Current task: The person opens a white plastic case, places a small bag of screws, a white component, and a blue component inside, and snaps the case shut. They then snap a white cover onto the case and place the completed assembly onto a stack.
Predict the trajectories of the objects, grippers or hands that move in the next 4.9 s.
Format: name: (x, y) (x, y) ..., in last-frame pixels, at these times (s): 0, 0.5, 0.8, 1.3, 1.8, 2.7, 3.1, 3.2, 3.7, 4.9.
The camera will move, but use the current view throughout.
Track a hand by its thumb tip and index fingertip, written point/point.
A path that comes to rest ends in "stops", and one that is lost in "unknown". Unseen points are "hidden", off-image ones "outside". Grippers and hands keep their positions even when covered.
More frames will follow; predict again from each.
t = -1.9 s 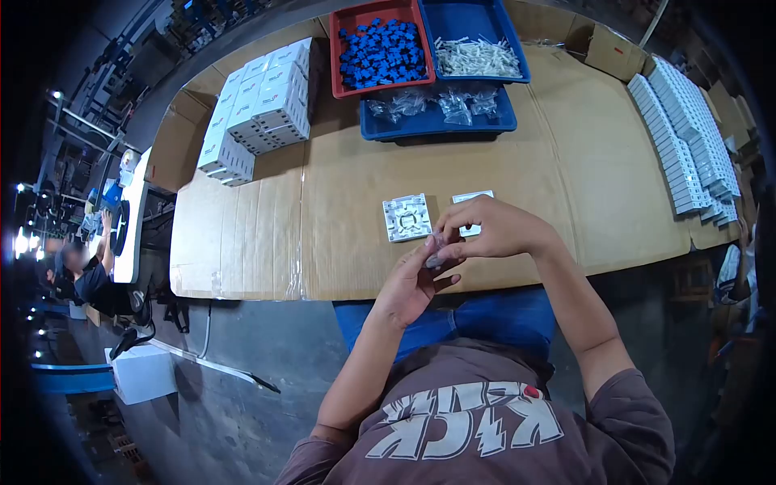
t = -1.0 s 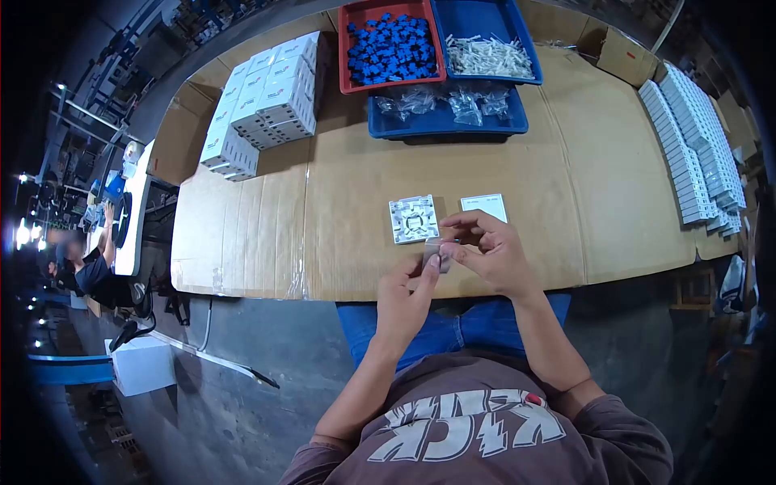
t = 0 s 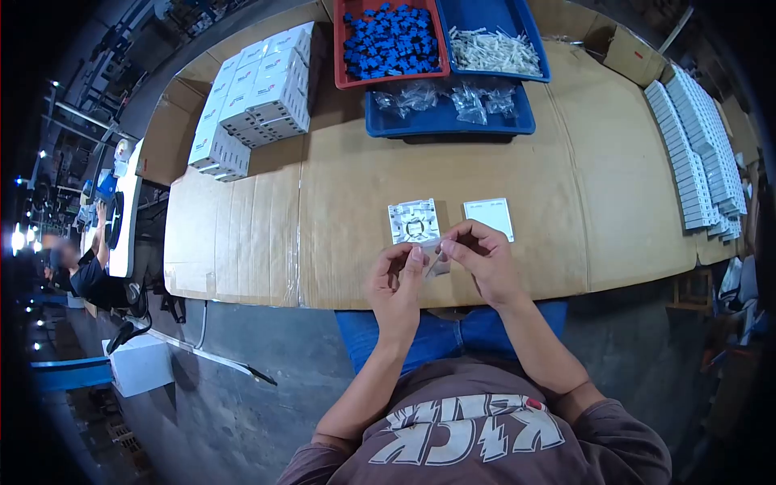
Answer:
left hand: (415, 253)/(415, 246) (424, 255)/(424, 250) (424, 256)/(423, 250) (419, 257)/(420, 252) (418, 257)/(420, 252) (407, 250)/(422, 253) (423, 259)/(431, 256) (423, 260)/(428, 254) (436, 261)/(433, 253) (423, 265)/(419, 245)
right hand: (446, 248)/(445, 241) (445, 250)/(444, 244) (437, 255)/(434, 248) (434, 256)/(432, 248) (432, 256)/(431, 250) (442, 257)/(433, 251) (461, 255)/(453, 252) (459, 253)/(457, 252) (445, 267)/(442, 245) (449, 258)/(442, 241)

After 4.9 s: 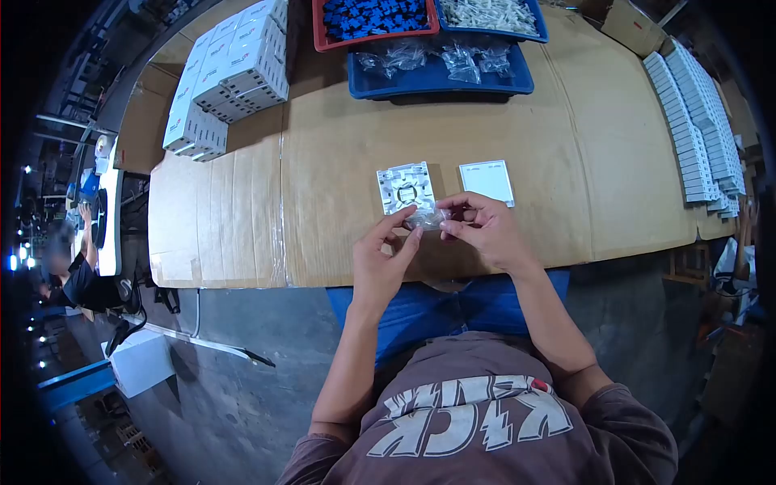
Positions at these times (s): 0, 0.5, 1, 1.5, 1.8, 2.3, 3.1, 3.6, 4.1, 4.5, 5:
small clear bag of screws: (428, 218) (430, 212) (421, 202) (409, 190) (405, 189) stops
left hand: (418, 234)/(413, 213) (415, 232)/(413, 206) (409, 217)/(409, 199) (396, 197)/(395, 187) (392, 195)/(389, 185) (394, 220)/(391, 198) (392, 225)/(391, 198) (391, 225)/(392, 196) (407, 213)/(376, 159) (404, 211)/(374, 161) (399, 210)/(373, 161)
right hand: (447, 225)/(438, 207) (448, 218)/(439, 198) (438, 209)/(433, 194) (424, 195)/(421, 187) (419, 195)/(417, 187) (428, 198)/(421, 192) (431, 195)/(418, 190) (424, 187)/(418, 184) outside outside outside

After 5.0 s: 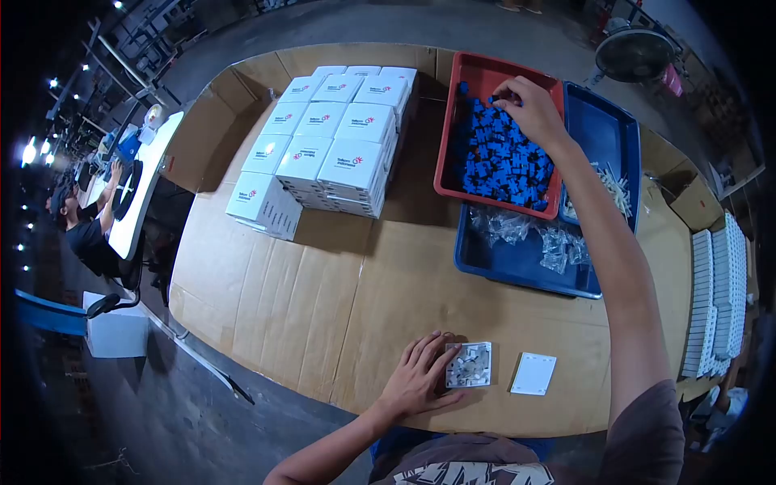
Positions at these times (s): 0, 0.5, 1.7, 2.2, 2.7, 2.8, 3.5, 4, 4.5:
small clear bag of screws: (469, 365) (469, 365) (469, 365) (469, 365) (469, 365) (469, 365) (469, 365) (474, 366) (483, 403)
white plastic case base: (468, 365) (468, 365) (468, 362) (463, 363) (462, 363) (462, 364) (471, 364) (472, 362) (485, 401)
small blue component: (493, 101) (587, 273) (473, 351) (457, 353) (455, 351) (455, 350) (462, 357) (465, 356) (504, 398)
left hand: (464, 393)/(457, 346) (469, 393)/(458, 347) (467, 390)/(451, 345) (462, 388)/(449, 346) (463, 388)/(449, 352) (462, 388)/(449, 352) (464, 389)/(448, 349) (486, 387)/(455, 356) (482, 435)/(447, 376)
right hand: (502, 102)/(499, 95) (581, 288)/(598, 306) (472, 363)/(475, 340) (465, 363)/(463, 348) (464, 364)/(460, 351) (462, 364)/(461, 350) (518, 383)/(528, 352) (546, 398)/(550, 384) (564, 375)/(574, 360)

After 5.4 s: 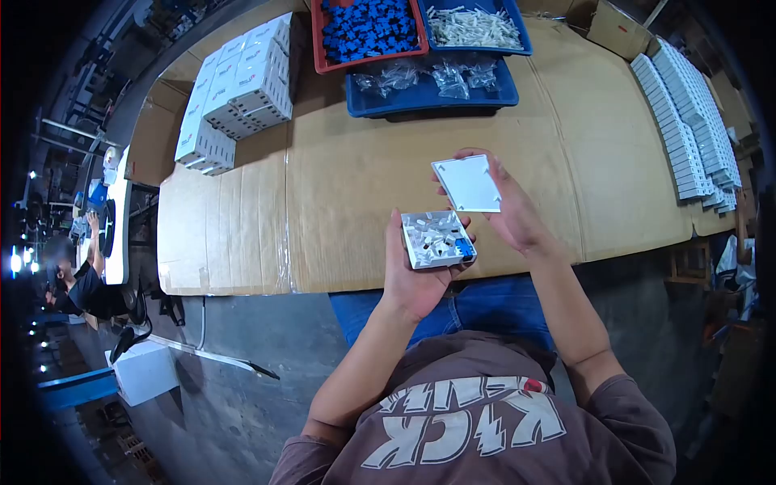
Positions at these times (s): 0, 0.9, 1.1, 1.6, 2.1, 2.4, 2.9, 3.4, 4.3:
white plastic case base: (436, 240) (444, 236) (444, 239) (449, 243) (447, 248) (438, 248) (441, 247) (433, 252) (424, 225)
white square cover with logo: (468, 183) (439, 220) (435, 221) (438, 226) (438, 230) (428, 232) (430, 227) (441, 238) (435, 230)
left hand: (395, 213)/(451, 210) (406, 214)/(452, 203) (405, 219)/(450, 207) (416, 216)/(454, 211) (419, 222)/(455, 218) (408, 222)/(443, 216) (397, 220)/(441, 205) (393, 212)/(438, 203) (426, 212)/(423, 186)
right hand: (492, 158)/(450, 157) (439, 217)/(421, 211) (433, 222)/(418, 212) (434, 226)/(422, 221) (427, 231)/(423, 232) (423, 233)/(412, 229) (438, 233)/(414, 215) (447, 268)/(420, 220) (458, 205)/(446, 176)

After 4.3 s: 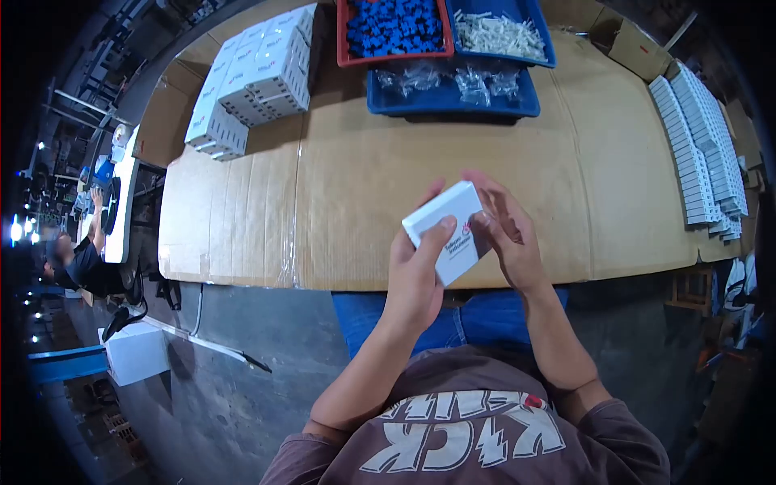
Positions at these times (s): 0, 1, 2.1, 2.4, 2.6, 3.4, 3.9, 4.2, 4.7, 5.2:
white plastic case base: (441, 230) (430, 229) (455, 201) (445, 202) (446, 203) (466, 215) (480, 199) (443, 241) (442, 237) (446, 227)
white square cover with logo: (452, 236) (445, 237) (460, 213) (449, 217) (450, 217) (471, 232) (491, 207) (457, 235) (450, 230) (454, 221)
left hand: (447, 217)/(443, 189) (449, 245)/(436, 184) (437, 244)/(421, 198) (437, 226)/(421, 180) (437, 223)/(418, 176) (453, 231)/(437, 194) (492, 281)/(431, 189) (473, 280)/(409, 202) (401, 215)/(447, 202) (406, 204)/(455, 193)
right hand: (478, 212)/(467, 182) (459, 219)/(451, 200) (487, 192)/(477, 170) (466, 206)/(457, 172) (469, 211)/(461, 169) (489, 224)/(485, 190) (516, 202)/(508, 178) (477, 239)/(469, 233) (445, 274)/(438, 193) (442, 255)/(433, 188)

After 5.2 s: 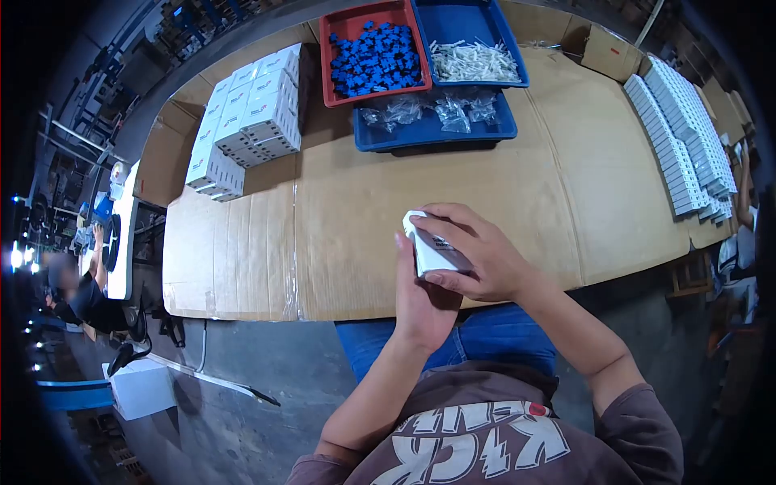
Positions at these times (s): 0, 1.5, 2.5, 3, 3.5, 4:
white plastic case base: (434, 253) (440, 259) (436, 264) (439, 263) (436, 261) (435, 269)
left hand: (396, 236)/(440, 221) (398, 245)/(444, 228) (403, 249)/(436, 231) (410, 249)/(439, 236) stops
right hand: (431, 278)/(419, 220) (440, 244)/(419, 225) (423, 250)/(409, 237) (427, 246)/(411, 240) (430, 242)/(411, 239) (421, 253)/(408, 247)

